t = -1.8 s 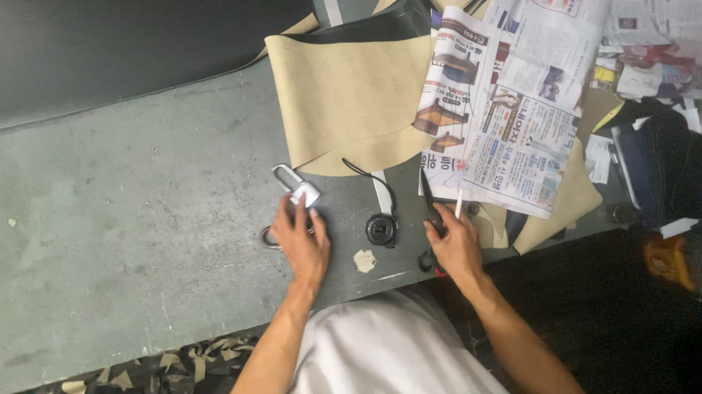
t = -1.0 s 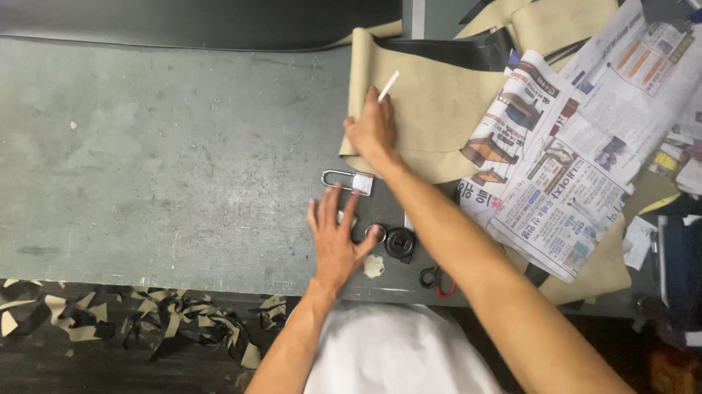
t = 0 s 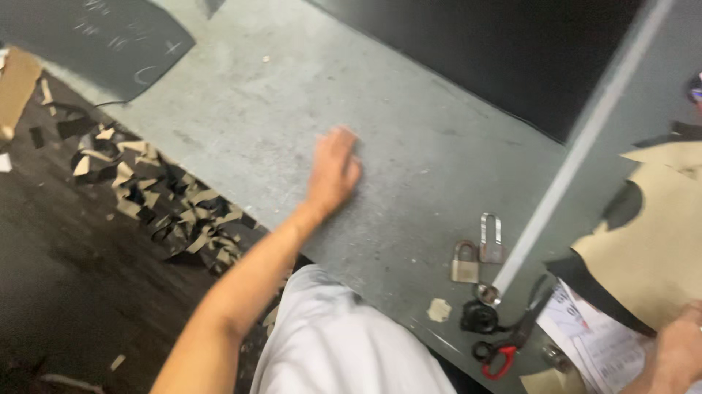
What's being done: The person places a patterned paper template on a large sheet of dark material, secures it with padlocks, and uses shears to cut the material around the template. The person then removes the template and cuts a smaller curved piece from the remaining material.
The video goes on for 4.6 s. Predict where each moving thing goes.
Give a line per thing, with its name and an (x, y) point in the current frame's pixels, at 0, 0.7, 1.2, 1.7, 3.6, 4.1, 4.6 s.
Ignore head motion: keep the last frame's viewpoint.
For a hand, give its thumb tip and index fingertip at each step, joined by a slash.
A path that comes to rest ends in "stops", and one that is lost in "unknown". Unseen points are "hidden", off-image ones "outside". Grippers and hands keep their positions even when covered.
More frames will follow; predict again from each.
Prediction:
white marking pen: hidden (486, 149) (466, 182) (485, 70) hidden (392, 161) (511, 322)
large beige-backed leather offcut: (647, 235) hidden hidden hidden hidden (651, 264) (651, 264)
black leather piece with chalk marks and beige back: (93, 44) outside outside hidden outside outside hidden
large black leather sheet: (505, 55) (505, 55) (505, 55) outside (300, 39) (324, 68) (391, 85)
left hand: (353, 163)/(351, 138) (127, 29)/(126, 26) outside outside (113, 8)/outside unknown
right hand: (698, 304)/(668, 302) (456, 146)/(460, 138) (443, 169)/(449, 163) (457, 72)/(463, 64) (382, 133)/(414, 121) (362, 159)/(384, 150) (483, 295)/(490, 290)

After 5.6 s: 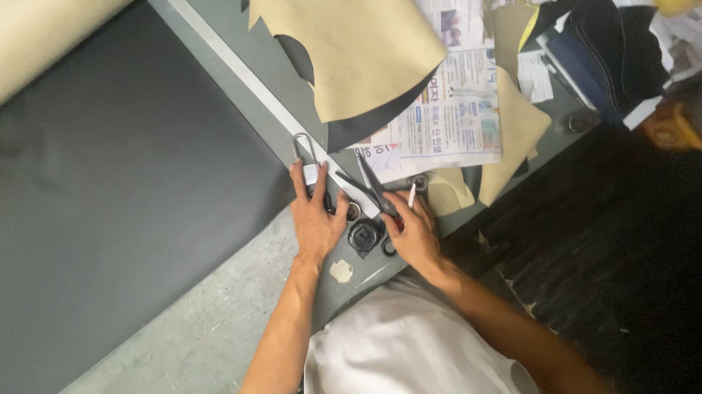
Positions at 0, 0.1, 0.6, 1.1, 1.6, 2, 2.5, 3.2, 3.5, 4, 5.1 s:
white marking pen: (411, 197) (408, 202) (409, 199) (473, 175) (538, 58) (552, 20) (502, 56) (496, 94) (535, 92) hidden (306, 308)
shears with red and black handles: (381, 199) (377, 201) (379, 199) (395, 214) stops
folded newspaper: (444, 109) (444, 109) (444, 109) (444, 109) (437, 107) (433, 93) (428, 112) (427, 115) (439, 109) (449, 104) (449, 104)
newspaper pattern template: hidden hidden hidden hidden hidden hidden hidden hidden hidden (563, 31) (224, 363)
left hand: (341, 197)/(323, 168) (341, 194)/(324, 166) (338, 187)/(330, 164) (323, 253)/(309, 229) (235, 318)/(214, 311) (236, 315)/(215, 309) (238, 315)/(217, 308) (239, 315)/(216, 309) (238, 316)/(217, 310) (235, 314)/(211, 307) outside/(175, 362)
right hand: (382, 218)/(386, 196) (381, 220)/(385, 198) (380, 221)/(383, 198) (441, 185)/(442, 163) (496, 82)/(489, 67) (497, 40)/(493, 24) (484, 66)/(473, 40) (457, 134)/(479, 89) (480, 112)/(498, 85) (575, 63)/(573, 29) (272, 310)/(261, 302)

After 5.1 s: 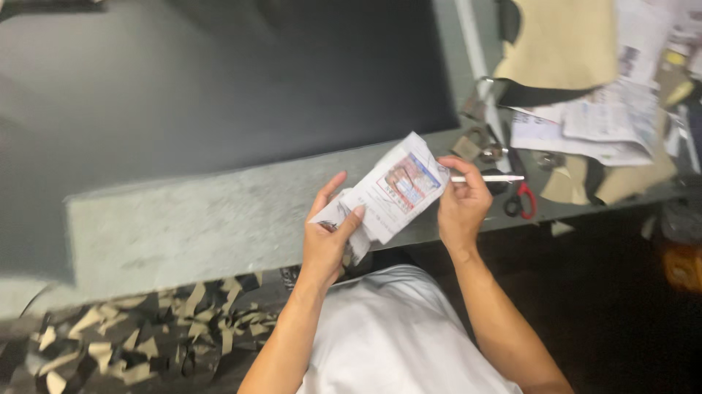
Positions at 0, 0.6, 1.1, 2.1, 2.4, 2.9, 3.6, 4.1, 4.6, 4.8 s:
white marking pen: (487, 178) (541, 141) (554, 146) outside outside outside outside outside (596, 55) (627, 59)
large beige-backed leather offcut: (562, 44) (562, 44) (562, 44) (562, 44) (567, 0) outside outside (606, 11) stops
folded newspaper: (598, 115) (598, 115) (598, 115) (622, 79) (553, 68) (548, 38) (578, 24) (625, 62) (612, 60) (619, 61)
newspaper pattern template: (386, 195) (486, 157) (497, 163) outside outside (696, 88) (684, 86) (692, 106) hidden hidden
left hand: (363, 211)/(344, 175) (480, 173)/(455, 135) (494, 154)/(490, 148) (611, 133)/(625, 97) (580, 92)/(559, 76) (568, 57)/(544, 52) (579, 64)/(580, 49) (612, 158)/(630, 128) (606, 168)/(622, 136) (589, 127)/(599, 101)
right hand: (444, 173)/(445, 160) (507, 158)/(505, 146) (532, 160)/(523, 147) outside outside outside (678, 70)/(684, 55) (696, 44)/(699, 30) (581, 76)/(577, 68) (602, 72)/(600, 70)

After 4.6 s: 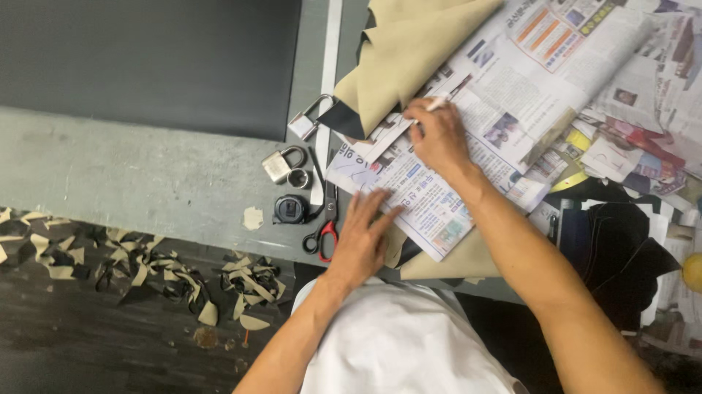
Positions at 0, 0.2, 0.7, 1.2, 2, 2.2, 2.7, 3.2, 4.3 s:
white marking pen: (432, 107) (455, 121) (471, 147) (560, 179) (606, 154) hidden hidden hidden hidden
large beige-backed leather offcut: (411, 53) (411, 53) (434, 40) outside (364, 69) stops
folded newspaper: (483, 120) (483, 124) (489, 130) (466, 127) (462, 144) (468, 148) (508, 159) (495, 156) (504, 156)
left hand: (381, 236)/(400, 206) (374, 184)/(380, 157) (402, 86)/(401, 50) outside (394, 210)/(394, 162) (393, 224)/(403, 179) (383, 193)/(396, 171) (351, 146)/(360, 149) (347, 144)/(353, 124)
right hand: (415, 127)/(407, 115) (428, 128)/(422, 125) (448, 148)/(440, 144) (504, 155)/(501, 148) (558, 129)/(561, 121) (599, 139)/(598, 129) (688, 212)/(686, 196) outside/(700, 189) outside

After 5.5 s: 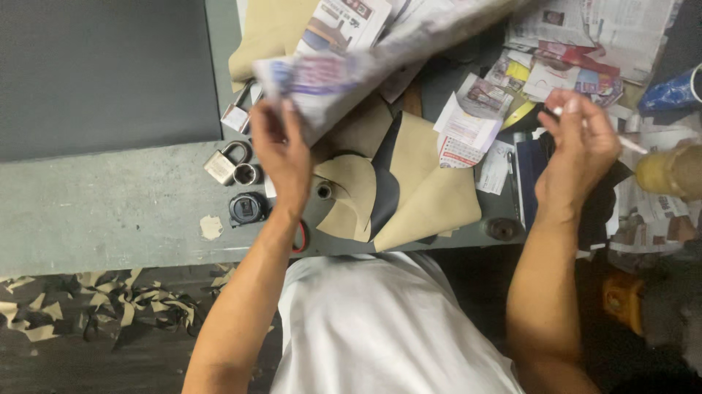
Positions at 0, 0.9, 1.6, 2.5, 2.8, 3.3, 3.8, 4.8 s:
white marking pen: (609, 134) (468, 132) (413, 166) (515, 31) (451, 112) (523, 104) (521, 164) (667, 154)
folded newspaper: (362, 60) (303, 57) (303, 54) (295, 68) (295, 70) (299, 71) (296, 74) (302, 79)
newspaper pattern template: (472, 123) (435, 107) (393, 140) (402, 76) stops
folded beige leather scrap: (426, 192) (426, 192) (426, 192) (426, 192) (426, 192) (445, 167) (443, 161) (533, 161)
left hand: (291, 106)/(285, 102) (229, 123)/(231, 123) (228, 125)/(232, 127) (229, 127)/(226, 123) (235, 126)/(231, 121) stops
right hand: (568, 103)/(561, 95) (417, 133)/(421, 118) (381, 201)/(371, 189) (465, 37)/(482, 13) (418, 136)/(424, 117) (469, 119)/(470, 105) (468, 162)/(486, 142) (616, 141)/(631, 120)

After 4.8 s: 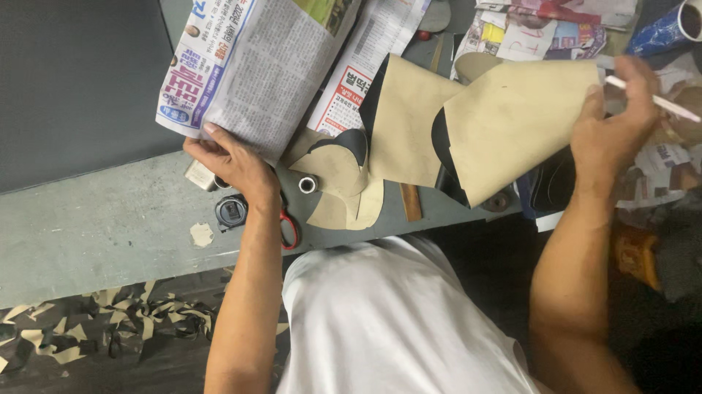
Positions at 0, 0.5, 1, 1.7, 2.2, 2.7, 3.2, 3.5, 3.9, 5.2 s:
white marking pen: (654, 98) (445, 63) (302, 121) (40, 226) outside outside outside outside outside outside
folded newspaper: (258, 71) (258, 67) (246, 108) (56, 283) hidden hidden hidden hidden hidden hidden
folded beige leather scrap: (516, 126) (524, 111) hidden hidden hidden hidden hidden hidden hidden hidden
long beige and black leather pattern piece: (406, 126) (400, 127) (285, 175) (46, 275) outside outside outside outside outside outside
left hand: (208, 129)/(205, 123) (218, 131)/(213, 128) (277, 203)/(241, 148) (72, 330)/outside outside outside outside outside outside outside
right hand: (600, 92)/(612, 67) (410, 85)/(416, 62) unknown

